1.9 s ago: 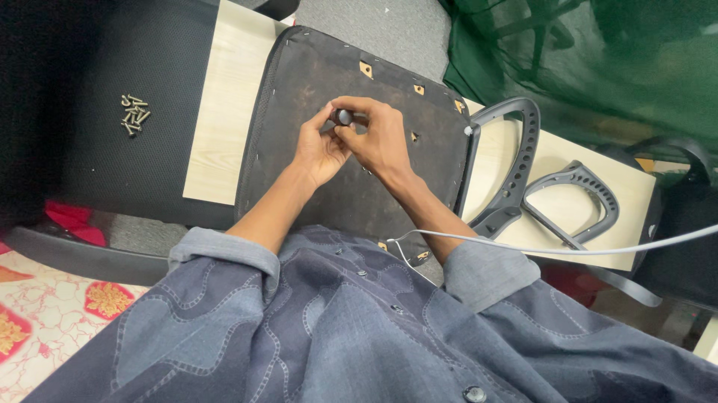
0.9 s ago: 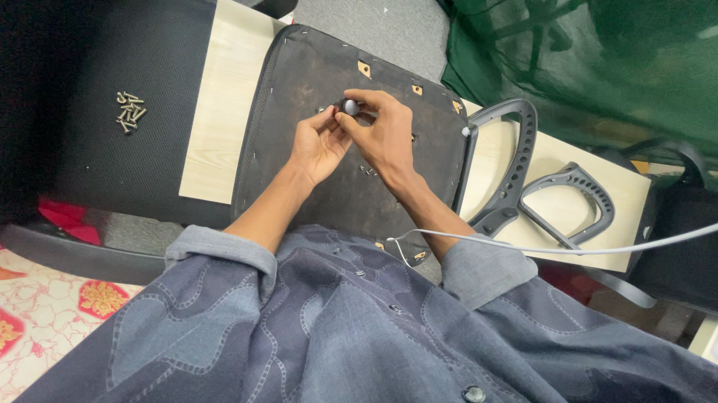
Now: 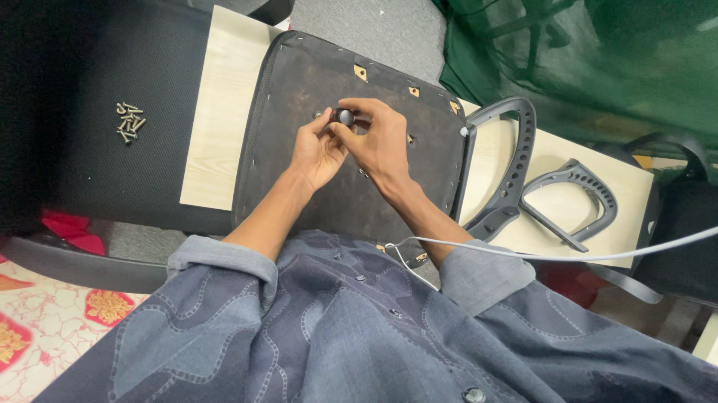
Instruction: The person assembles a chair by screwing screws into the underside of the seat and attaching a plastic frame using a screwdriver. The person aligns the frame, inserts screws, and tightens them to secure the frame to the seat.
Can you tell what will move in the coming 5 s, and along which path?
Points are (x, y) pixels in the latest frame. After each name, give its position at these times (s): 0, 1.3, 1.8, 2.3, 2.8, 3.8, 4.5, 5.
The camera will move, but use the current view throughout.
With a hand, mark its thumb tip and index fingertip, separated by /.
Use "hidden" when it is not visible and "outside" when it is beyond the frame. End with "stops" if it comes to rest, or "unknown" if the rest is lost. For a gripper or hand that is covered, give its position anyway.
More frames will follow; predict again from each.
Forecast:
red and black screwdriver: (342, 116) (344, 117) (343, 120) (340, 113) (345, 121) (339, 112) (385, 160) (408, 198)
left hand: (328, 108)/(339, 111) (329, 112)/(341, 114) (327, 108)/(340, 115) (324, 103)/(340, 116) (329, 116)/(342, 120) (331, 134)/(340, 137) (327, 147)/(319, 128) (325, 127)/(329, 127)
right hand: (337, 125)/(342, 101) (339, 126)/(346, 103) (344, 128)/(334, 102) (339, 123)/(335, 100) (340, 132)/(338, 113) (349, 114)/(335, 107) (399, 173)/(403, 157) (424, 214)/(427, 204)

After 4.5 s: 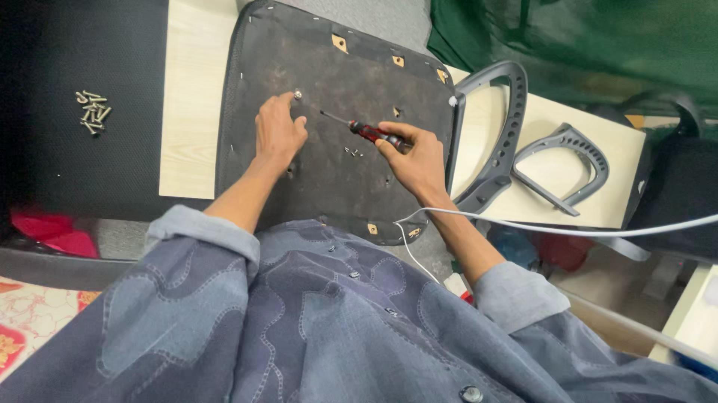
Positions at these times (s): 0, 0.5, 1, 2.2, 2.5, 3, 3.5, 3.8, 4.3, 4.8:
red and black screwdriver: (365, 131) (392, 170) (389, 189) (376, 183) (373, 181) (375, 178) (375, 174) (378, 174) (380, 171) (372, 171)
long silver screw: (297, 95) hidden hidden hidden hidden (311, 85) (306, 92) (303, 96) (299, 103) (298, 122)
left hand: (302, 119)/(291, 98) (298, 95)/(302, 95) (292, 110)/(290, 109) (279, 108)/(276, 95) (285, 102)/(278, 102) (292, 110)/(275, 91) (284, 108)/(276, 104) (276, 94)/(283, 92) (274, 113)/(284, 115) (286, 129)/(285, 118)
right hand: (381, 144)/(384, 126) (411, 185)/(414, 173) (406, 197)/(405, 184) (399, 180)/(396, 174) (397, 180)/(394, 172) (399, 177)/(397, 168) (399, 173)/(397, 166) (400, 172)/(399, 165) (403, 169)/(401, 160) (393, 170)/(393, 159)

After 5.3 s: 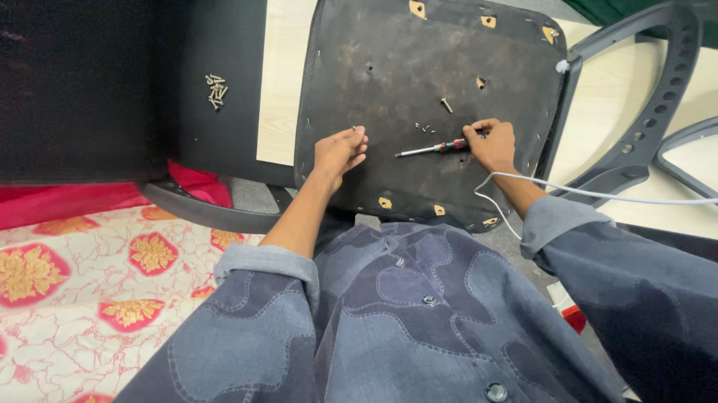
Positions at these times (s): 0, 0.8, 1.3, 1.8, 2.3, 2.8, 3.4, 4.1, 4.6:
red and black screwdriver: (447, 146) (463, 154) stops
long silver screw: (356, 129) (353, 138) (350, 142) (338, 135) (222, 113) hidden hidden hidden hidden
long silver screw: (447, 105) (427, 104) (348, 142) (337, 132) (221, 109) (227, 96) (226, 56) stops
left hand: (362, 134)/(364, 134) (358, 141)/(358, 142) (355, 147)/(355, 136) (330, 140)/(334, 132) (226, 113)/(222, 109) (227, 103)/(238, 109) (366, 116)/(371, 117) (538, 131)/(534, 131) (555, 125)/(550, 127)
right hand: (467, 130)/(476, 132) (430, 108)/(436, 106) (360, 144)/(360, 138) (355, 138)/(353, 130) (349, 127)/(345, 125) (352, 136)/(349, 133) (441, 135)/(450, 119) (608, 166)/(614, 152) (620, 185)/(624, 173)

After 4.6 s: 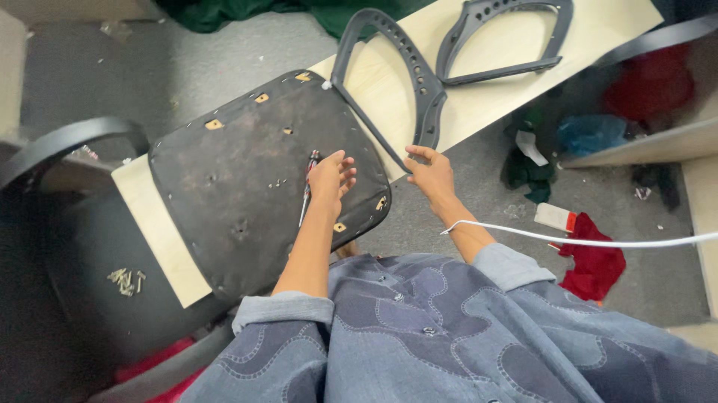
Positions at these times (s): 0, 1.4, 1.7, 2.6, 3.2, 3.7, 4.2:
gray plastic armrest frame: (505, 37) (505, 37) (474, 35) (492, 24) (413, 41) (275, 100) (226, 146)
left hand: (341, 155)/(344, 156) (403, 99)/(402, 108) (406, 98)/(405, 107) (437, 76)/(414, 94) (366, 143)/(369, 121) (284, 207)/(285, 173) (255, 226)/(248, 202)
right hand: (407, 161)/(407, 149) (468, 91)/(465, 100) (459, 82)/(453, 95) (477, 115)/(469, 121) (443, 111)/(438, 118) (354, 134)/(356, 143) (304, 151)/(310, 160)

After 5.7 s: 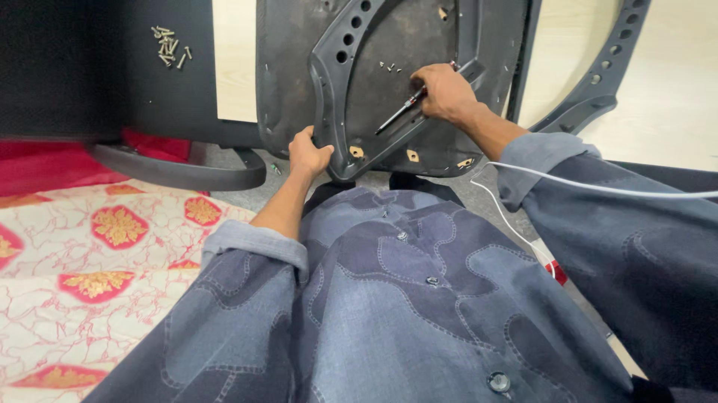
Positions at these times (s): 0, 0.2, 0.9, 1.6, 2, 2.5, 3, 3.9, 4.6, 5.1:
red and black screwdriver: (415, 98) (415, 101) (403, 104) (409, 99) (409, 104) (401, 91) (424, 49) (473, 108) (449, 130) (443, 129)
gray plastic armrest frame: (393, 73) (396, 69) (389, 55) (398, 60) (394, 62) (392, 60) (400, 58) (379, 46) (383, 51) (382, 52)
left hand: (329, 148)/(320, 131) (333, 150)/(325, 142) (356, 144)/(319, 135) (387, 119)/(410, 125) (393, 124)/(406, 125) (396, 122)/(402, 123) (377, 128)/(380, 130) (336, 89)/(335, 95) (399, 118)/(402, 134) (401, 121)/(402, 133)
right hand: (426, 100)/(415, 81) (430, 94)/(419, 81) (413, 106)/(417, 85) (423, 87)/(417, 77) (418, 103)/(412, 89) (419, 90)/(418, 87) (423, 65)/(416, 42) (476, 121)/(470, 110) (460, 130)/(455, 133) (448, 130)/(458, 131)

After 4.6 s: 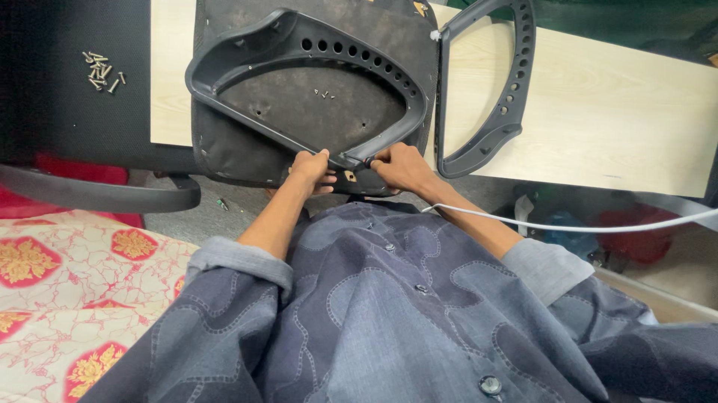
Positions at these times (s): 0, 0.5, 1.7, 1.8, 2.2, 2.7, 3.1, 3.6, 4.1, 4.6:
red and black screwdriver: (369, 163) (364, 162) (351, 158) (355, 160) (355, 162) (340, 155) (344, 155) (349, 154) (349, 156) (350, 150)
gray plastic armrest frame: (309, 90) (308, 90) (294, 94) (294, 93) (292, 91) (302, 83) (295, 83) (305, 86) (311, 92) (322, 91)
left hand: (326, 151)/(330, 166) (327, 154)/(329, 165) (328, 154)/(334, 168) (329, 154)/(334, 169) (333, 152)/(336, 170) (345, 152)/(345, 173) (350, 146)/(347, 159) (337, 156)/(347, 159) (339, 153)/(339, 168) (356, 166)/(362, 145)
right hand: (377, 163)/(375, 166) (368, 163)/(378, 165) (353, 154)/(359, 146) (357, 159)/(361, 159) (362, 169)/(359, 157) (358, 172)/(357, 169) (352, 167)/(329, 118) (348, 168)/(367, 155) (350, 164)/(365, 160) (358, 168)/(354, 143)

